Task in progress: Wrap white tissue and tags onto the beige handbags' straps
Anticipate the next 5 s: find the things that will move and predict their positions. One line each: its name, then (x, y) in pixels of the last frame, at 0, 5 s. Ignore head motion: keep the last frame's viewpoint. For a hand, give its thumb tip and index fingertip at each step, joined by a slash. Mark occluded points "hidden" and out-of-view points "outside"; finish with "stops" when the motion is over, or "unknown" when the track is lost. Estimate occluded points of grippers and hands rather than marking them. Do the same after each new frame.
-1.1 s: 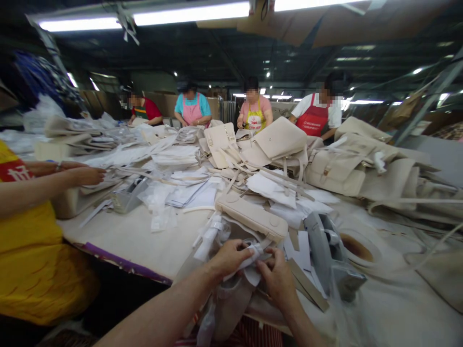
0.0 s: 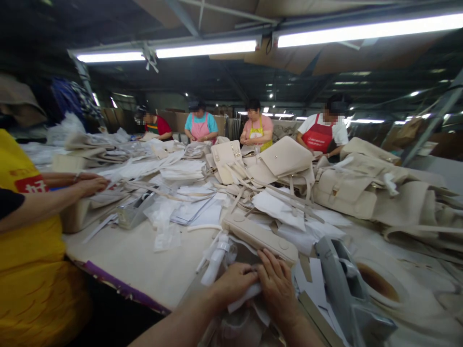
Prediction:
right hand: (262, 272)/(255, 270) (188, 193)/(192, 194)

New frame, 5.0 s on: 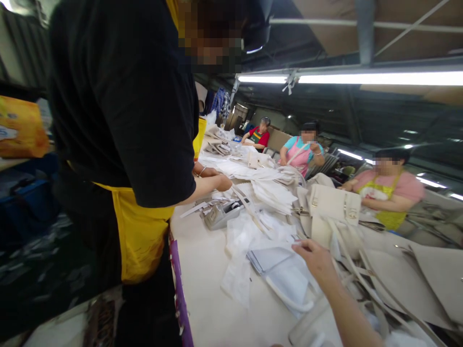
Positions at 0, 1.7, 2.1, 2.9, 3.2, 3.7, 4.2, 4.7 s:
white tissue sheet: (281, 270) outside outside outside outside outside outside outside

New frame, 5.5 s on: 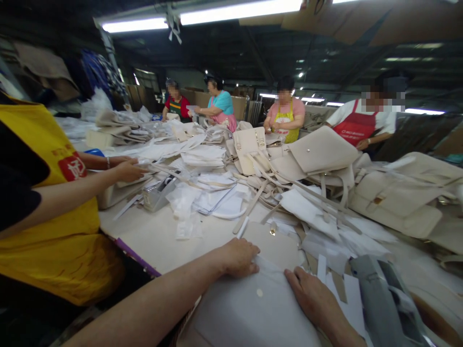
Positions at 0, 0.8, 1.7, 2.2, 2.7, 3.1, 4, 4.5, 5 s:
white tissue sheet: (255, 307) (256, 310) (247, 318) (248, 319) (250, 319) (249, 317) stops
left hand: (259, 268)/(259, 251) (256, 275)/(269, 260) (260, 316)/(263, 267) (258, 311)/(262, 267) (257, 314)/(262, 268) (257, 313)/(261, 266) (257, 312)/(262, 266) (260, 299)/(263, 268) (259, 299)/(261, 267)
right hand: (289, 272)/(291, 284) (288, 274)/(291, 281) (262, 276)/(258, 279) (260, 290)/(260, 289) (262, 286)/(259, 289) (265, 301)/(258, 310) (267, 301)/(262, 312) (266, 301)/(259, 311) (268, 302)/(257, 302)

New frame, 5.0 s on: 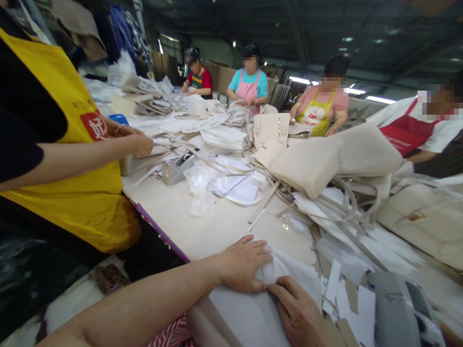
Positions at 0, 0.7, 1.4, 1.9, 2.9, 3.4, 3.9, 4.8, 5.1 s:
beige handbag with gold clasp: (260, 289) (266, 280) (260, 294) (266, 273) (266, 272) (271, 277) (271, 277) (262, 290) (260, 296)
white tissue sheet: (259, 301) (269, 289) (257, 312) (265, 291) (266, 281) (270, 288) (268, 293) (263, 308) (261, 315)
right hand: (278, 295)/(266, 291) (286, 222)/(293, 225) (280, 275)/(277, 274) (304, 217)/(304, 221) unknown

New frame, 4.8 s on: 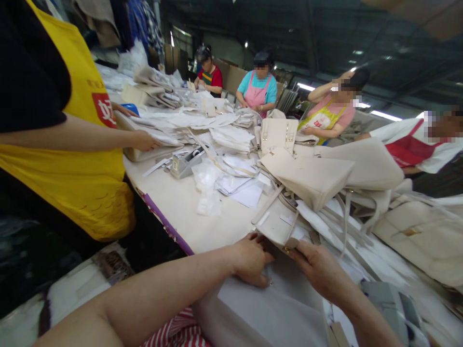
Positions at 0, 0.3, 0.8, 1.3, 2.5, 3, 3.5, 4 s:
beige handbag with gold clasp: (266, 287) (263, 293) (260, 294) (258, 291) (257, 297) stops
white tissue sheet: (266, 305) (264, 311) (262, 320) (268, 322) (265, 329) (270, 329) (270, 332) (268, 332)
left hand: (271, 287)/(276, 261) (270, 285)/(279, 258) (263, 306)/(263, 290) (273, 307)/(270, 297) (263, 327)/(260, 313) (268, 309)/(268, 301) (268, 314)/(268, 305) (262, 317)/(262, 306)
right hand: (290, 252)/(289, 259) (288, 275)/(280, 265) (286, 283)/(276, 269) (285, 279)/(276, 269) (278, 287)/(271, 277) (276, 286)/(270, 277) (280, 291)/(272, 277) (278, 285)/(273, 278)

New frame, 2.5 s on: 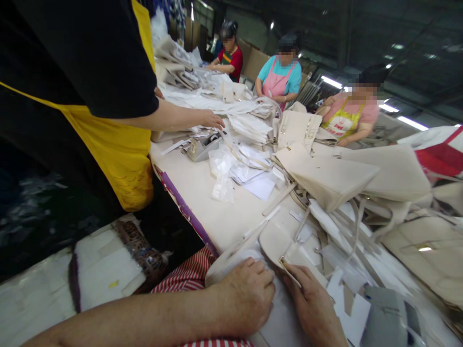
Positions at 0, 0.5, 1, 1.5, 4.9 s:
beige handbag with gold clasp: (268, 281) (269, 280) (268, 282) (269, 282) (271, 222)
left hand: (275, 308)/(271, 296) (278, 293)/(277, 286) (276, 298)/(276, 290) (272, 299)/(273, 290) (240, 224)/(241, 218)

